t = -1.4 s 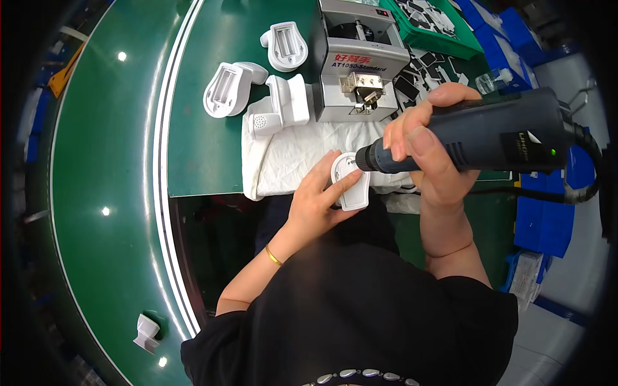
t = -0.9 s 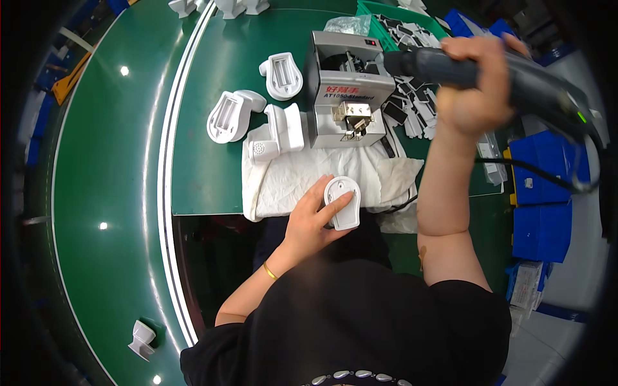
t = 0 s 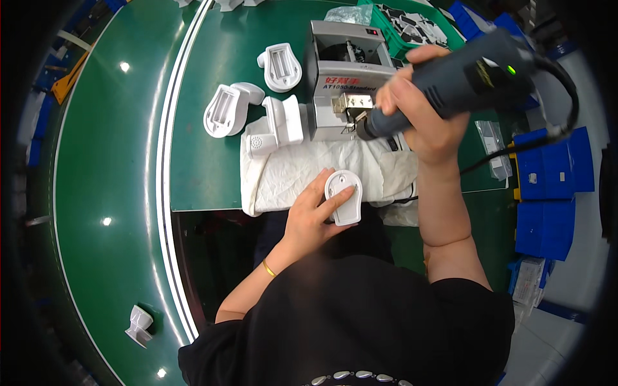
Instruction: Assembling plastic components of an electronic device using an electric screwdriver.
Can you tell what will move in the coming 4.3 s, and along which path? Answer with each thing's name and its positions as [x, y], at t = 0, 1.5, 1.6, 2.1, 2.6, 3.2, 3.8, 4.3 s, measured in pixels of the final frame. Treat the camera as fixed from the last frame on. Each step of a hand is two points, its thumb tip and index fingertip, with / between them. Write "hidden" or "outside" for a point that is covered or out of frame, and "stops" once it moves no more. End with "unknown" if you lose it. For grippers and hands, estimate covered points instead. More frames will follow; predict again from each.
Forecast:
dark electric screwdriver: [449, 85] [434, 149] [430, 134] [477, 126] [458, 130] [464, 143] stops
white plastic housing: [344, 197] [342, 199] [344, 196] [339, 195] [165, 164] [147, 114] stops
white plastic housing: [140, 325] [140, 325] [140, 325] [140, 325] [140, 325] [140, 325] [175, 294] [393, 212]
left hand: [345, 221]/[352, 189] [352, 223]/[352, 189] [352, 220]/[353, 186] [333, 220]/[353, 208] [182, 172]/[159, 170] [157, 182]/[127, 187] [187, 252]/[159, 221] [372, 221]/[325, 147]
right hand: [395, 87]/[407, 54] [362, 158]/[380, 119] [360, 150]/[375, 113] [465, 111]/[469, 114] [455, 115]/[459, 112] [467, 109]/[473, 94] [347, 190]/[346, 157] [367, 193]/[377, 158]

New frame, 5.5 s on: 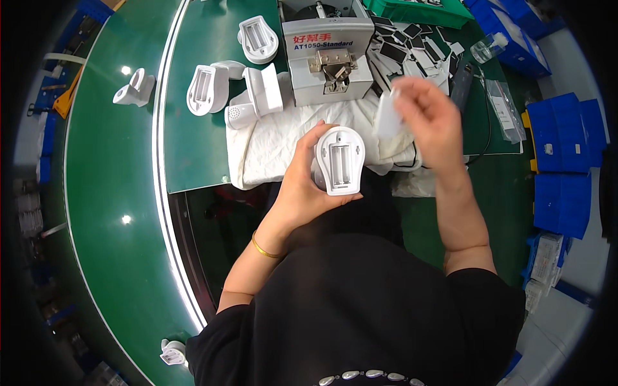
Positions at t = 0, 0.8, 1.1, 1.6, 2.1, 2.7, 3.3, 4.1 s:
dark electric screwdriver: [462, 89] [462, 89] [462, 89] [462, 89] [462, 89] [455, 100] [480, 53] [390, 1]
white plastic housing: [339, 160] [344, 170] [345, 175] [350, 165] [350, 168] [334, 158] stops
white battery cover: [389, 114] [347, 178] [345, 182] [350, 178] [350, 175] [332, 162] [335, 165] [341, 167]
left hand: [356, 195]/[327, 125] [357, 202]/[340, 132] [355, 209]/[339, 137] [346, 174]/[328, 123] [355, 192]/[326, 118] [343, 186]/[325, 132] [342, 190]/[342, 152] [345, 188]/[349, 152]
right hand: [396, 104]/[393, 82] [352, 164]/[355, 103] [349, 171]/[354, 111] [352, 170]/[359, 103] [350, 175]/[356, 105] [448, 88]/[470, 86] [479, 53]/[485, 11] outside

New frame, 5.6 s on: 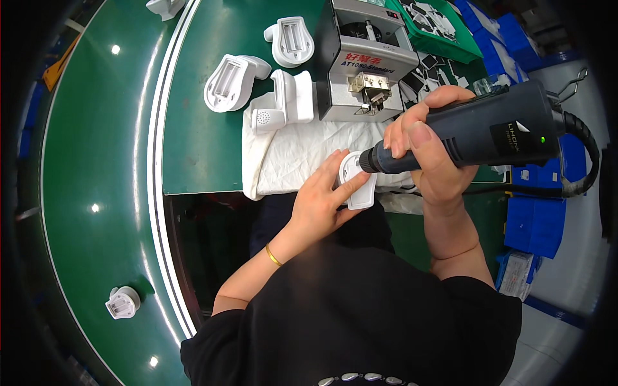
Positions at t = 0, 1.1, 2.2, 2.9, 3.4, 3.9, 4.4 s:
dark electric screwdriver: [465, 132] [459, 140] [470, 125] [460, 142] [455, 143] [458, 156] [498, 124]
left hand: [355, 206]/[369, 173] [354, 208]/[367, 175] [356, 202]/[355, 158] [351, 205]/[355, 165] [351, 209]/[354, 168] [354, 203]/[356, 166] [360, 203]/[334, 167]
right hand: [412, 128]/[428, 90] [411, 143]/[428, 100] [507, 152]/[442, 56] [547, 170]/[412, 50] [481, 220]/[388, 83] [468, 164]/[416, 94] [533, 105]/[503, 85]

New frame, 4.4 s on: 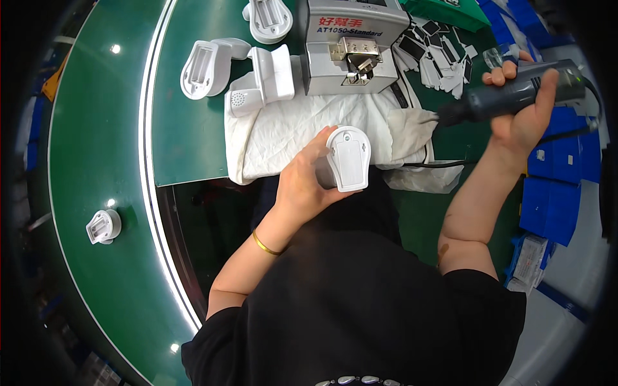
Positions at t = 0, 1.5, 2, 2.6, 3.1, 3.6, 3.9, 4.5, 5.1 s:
dark electric screwdriver: [512, 95] hidden [476, 97] stops
white plastic housing: [346, 159] [405, 152] [386, 157] [352, 163] [355, 155] [351, 160] [351, 159] [352, 161] [340, 168]
white battery cover: [350, 163] [406, 161] [377, 163] [342, 169] [353, 160] [356, 166] [356, 163] [356, 164] hidden
small off-white wiping rag: [409, 132] [427, 138] [507, 54] [512, 40] [510, 26] [361, 129] [369, 129] [406, 94] [450, 83]
left hand: [356, 184]/[324, 145] [402, 186]/[412, 135] [374, 192]/[368, 122] [348, 194]/[325, 134] [358, 179]/[319, 117] [361, 181]/[318, 123] [358, 181]/[323, 125] [359, 182]/[319, 124] [338, 191]/[317, 139]
right hand: [551, 77]/[515, 52] [434, 137]/[435, 132] [517, 59]/[517, 57] [512, 49]/[506, 41] [517, 44]/[507, 28] [382, 161]/[356, 147] [384, 162]/[356, 146] [426, 111]/[408, 94] [362, 199]/[356, 165]

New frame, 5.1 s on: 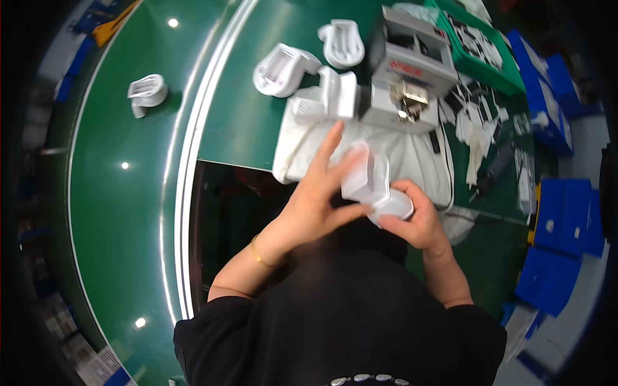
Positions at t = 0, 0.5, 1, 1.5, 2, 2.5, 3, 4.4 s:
white plastic housing: [373, 185] [174, 35] outside stops
white plastic housing: [147, 94] [147, 94] [151, 84] [221, 84] [416, 182] [392, 169] [394, 177] [405, 190]
white battery cover: hidden hidden hidden hidden hidden [465, 157] [407, 188] [397, 199]
left hand: [363, 206]/[366, 149] [191, 49]/[174, 48] [148, 92]/[140, 66] [213, 115]/[195, 81] [389, 193]/[400, 167] [395, 191]/[374, 160] [392, 196]/[393, 143] [402, 210]/[383, 137]
right hand: [380, 223]/[383, 192] [367, 203]/[364, 160] [375, 198]/[370, 181] [382, 191]/[382, 166] [442, 96]/[456, 87] [469, 149]/[466, 133] [415, 185]/[419, 164] [406, 192]/[421, 137]

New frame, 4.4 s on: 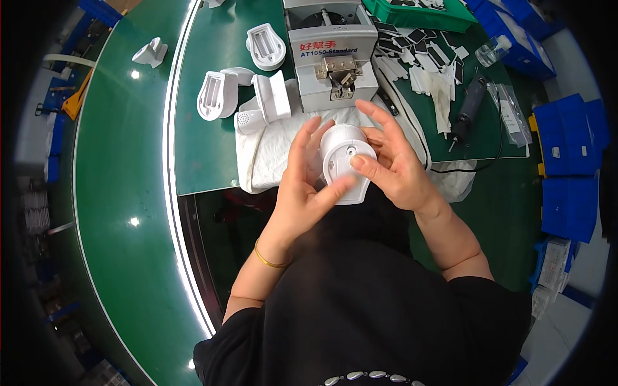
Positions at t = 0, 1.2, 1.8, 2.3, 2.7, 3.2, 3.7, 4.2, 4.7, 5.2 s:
dark electric screwdriver: [468, 108] [467, 32] outside [404, 60] [394, 76] [374, 69] [360, 68] [367, 50] [464, 75] [475, 106]
left hand: [355, 184]/[319, 118] [354, 192]/[353, 153] [358, 194]/[356, 155] [357, 195]/[356, 155] [357, 194]/[354, 155] [357, 194]/[355, 156] [357, 194]/[355, 155] [357, 193]/[353, 153] [354, 193]/[351, 152] [351, 193]/[330, 133]
right hand: [354, 164]/[358, 105] [467, 33]/outside outside [380, 81]/[376, 23] [352, 98]/[361, 59] [346, 101]/[354, 62] [339, 100]/[346, 69] [345, 79]/[348, 43] [462, 54]/[458, 30] [468, 85]/[470, 86]

